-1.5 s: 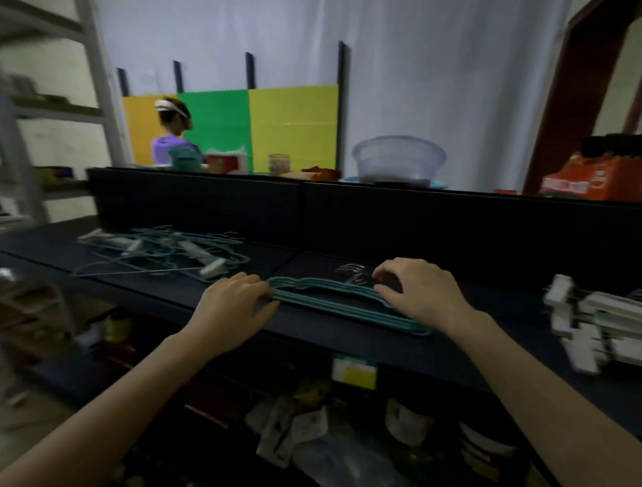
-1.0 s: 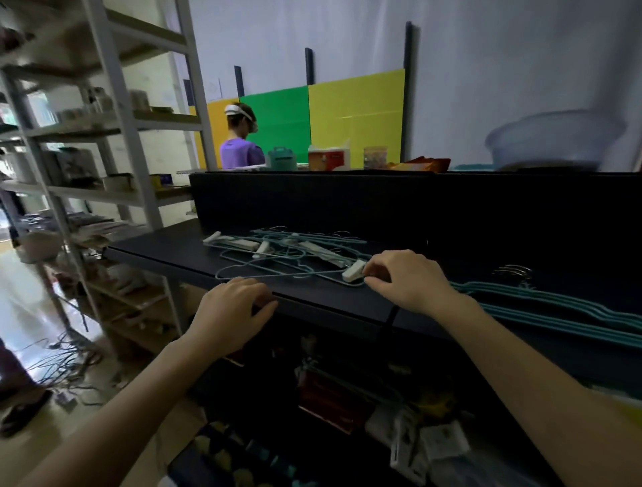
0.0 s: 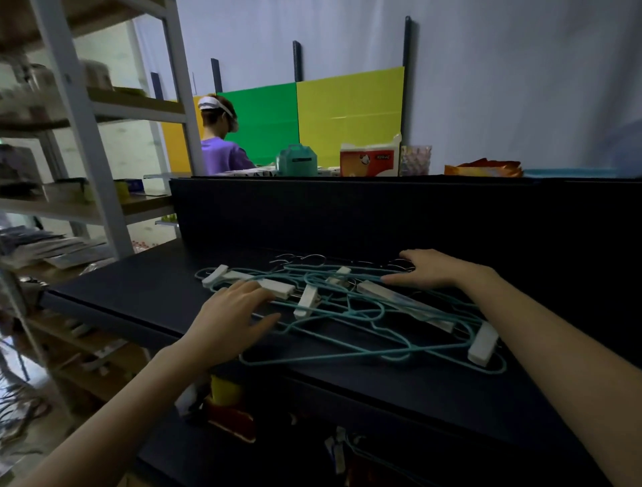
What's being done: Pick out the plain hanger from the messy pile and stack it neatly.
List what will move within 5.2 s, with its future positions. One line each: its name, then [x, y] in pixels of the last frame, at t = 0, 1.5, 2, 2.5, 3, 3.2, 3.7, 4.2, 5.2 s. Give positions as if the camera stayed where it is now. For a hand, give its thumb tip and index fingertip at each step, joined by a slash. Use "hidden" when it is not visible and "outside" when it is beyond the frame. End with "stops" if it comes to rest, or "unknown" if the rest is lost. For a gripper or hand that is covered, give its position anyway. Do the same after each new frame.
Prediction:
teal plain hanger: [361, 273] [476, 237] outside outside outside outside outside outside hidden
teal plain hanger: [306, 304] [399, 256] [561, 311] outside outside outside hidden hidden hidden
left hand: [285, 306]/[281, 286] [371, 273]/[375, 233] [537, 339]/[513, 264] outside outside outside [602, 368]/[595, 357] [440, 335]/[436, 328] [241, 276]/[247, 270]
right hand: [377, 277]/[397, 253] [508, 271]/[561, 244] outside outside outside outside outside outside/[615, 317] [305, 321]/[322, 273]

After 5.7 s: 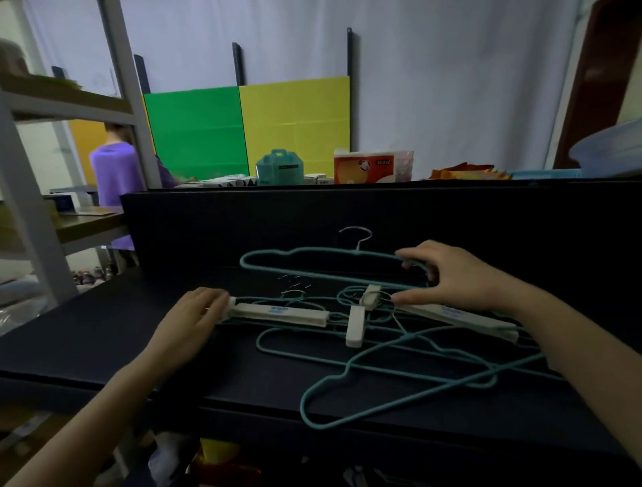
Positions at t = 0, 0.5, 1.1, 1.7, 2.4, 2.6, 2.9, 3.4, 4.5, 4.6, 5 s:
white clip hanger: [279, 314] [284, 307] [391, 272] outside outside outside outside outside hidden hidden hidden
teal plain hanger: [343, 266] [422, 253] [598, 248] outside outside outside hidden hidden hidden hidden hidden
left hand: [227, 296]/[234, 297] [275, 316]/[269, 305] [398, 286]/[378, 266] outside outside outside outside outside outside outside outside
right hand: [389, 294]/[386, 246] [467, 286]/[468, 252] outside outside outside outside outside unknown

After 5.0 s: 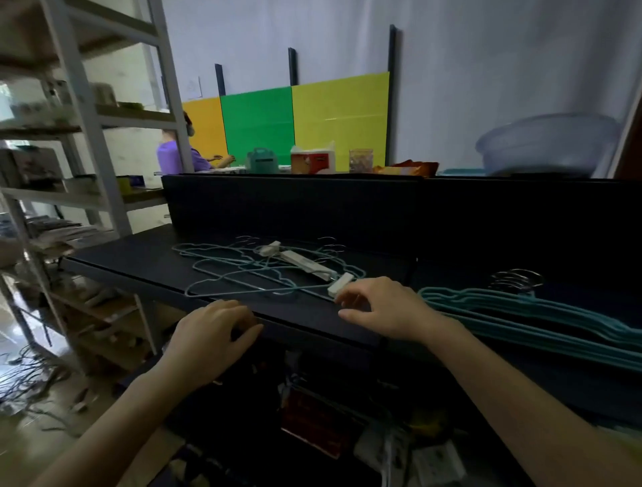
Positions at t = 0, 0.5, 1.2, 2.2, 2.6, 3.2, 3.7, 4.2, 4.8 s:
white clip hanger: [306, 264] [306, 264] [306, 264] [445, 243] outside outside outside outside outside
teal plain hanger: [261, 284] [261, 284] [252, 245] [343, 254] [482, 309] [523, 317] [523, 317] hidden hidden
left hand: [264, 321]/[260, 320] [236, 294]/[232, 269] [219, 249]/[230, 229] [295, 257]/[317, 228] [457, 317]/[452, 274] [552, 296]/[526, 276] outside outside outside
right hand: [335, 310]/[332, 299] [295, 262]/[298, 259] [300, 247]/[308, 254] [440, 245]/[457, 242] outside outside outside outside outside

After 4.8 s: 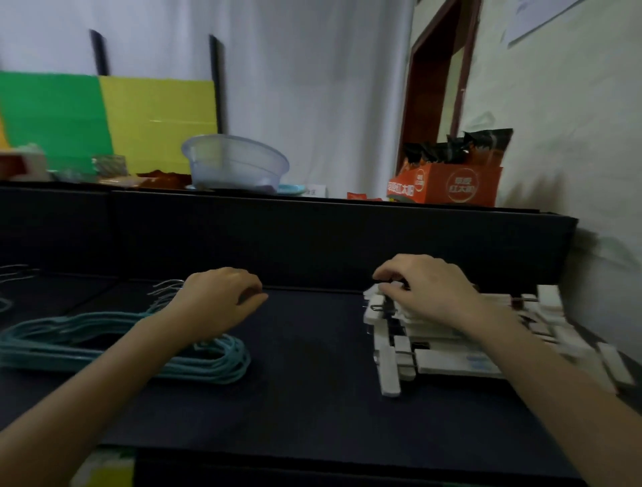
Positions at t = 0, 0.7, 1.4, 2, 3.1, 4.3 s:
teal plain hanger: hidden outside outside outside outside [94, 336]
teal plain hanger: hidden outside outside outside outside [123, 302]
left hand: [271, 289]/[269, 284] outside outside outside outside [88, 364]/[121, 302]
right hand: [373, 278]/[366, 269] outside outside outside outside [114, 343]/[199, 285]

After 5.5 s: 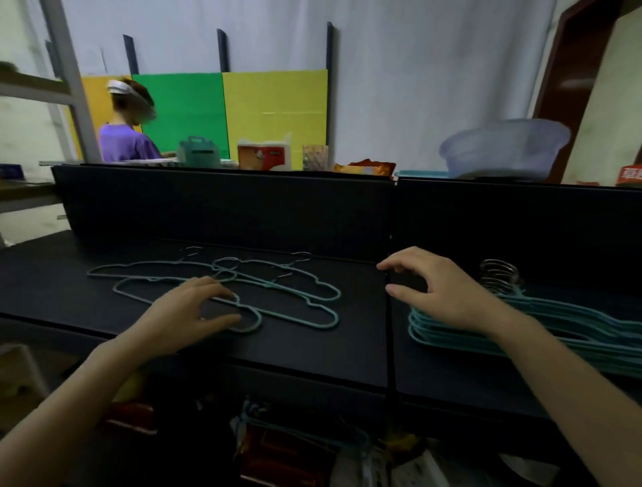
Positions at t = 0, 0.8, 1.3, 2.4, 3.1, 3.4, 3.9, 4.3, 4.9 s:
teal plain hanger: [181, 299] [205, 306] [190, 296] [498, 312] [554, 325] [554, 325] hidden hidden hidden
teal plain hanger: [281, 278] [282, 278] [319, 259] [559, 255] [481, 292] [456, 306] [501, 306] [501, 306] hidden
teal plain hanger: [166, 271] [166, 271] [166, 271] [166, 271] [166, 271] [166, 271] [166, 271] [166, 271] [181, 277]
teal plain hanger: [266, 303] [266, 303] [266, 303] [266, 303] [266, 303] [266, 303] [266, 303] [266, 303] [246, 291]
left hand: [249, 315]/[242, 297] [144, 303]/[176, 270] [143, 302]/[170, 267] [494, 331]/[452, 281] [507, 324]/[452, 282] [422, 334]/[376, 292] [237, 321]/[235, 316] [116, 323]/[116, 314] [136, 276]/[126, 250]
right hand: [382, 284]/[373, 264] [265, 282]/[293, 261] [286, 263]/[313, 242] outside/[641, 267] outside/[607, 287] [588, 340]/[555, 281] [382, 300]/[372, 283] [254, 313]/[273, 277] [238, 298]/[271, 273]

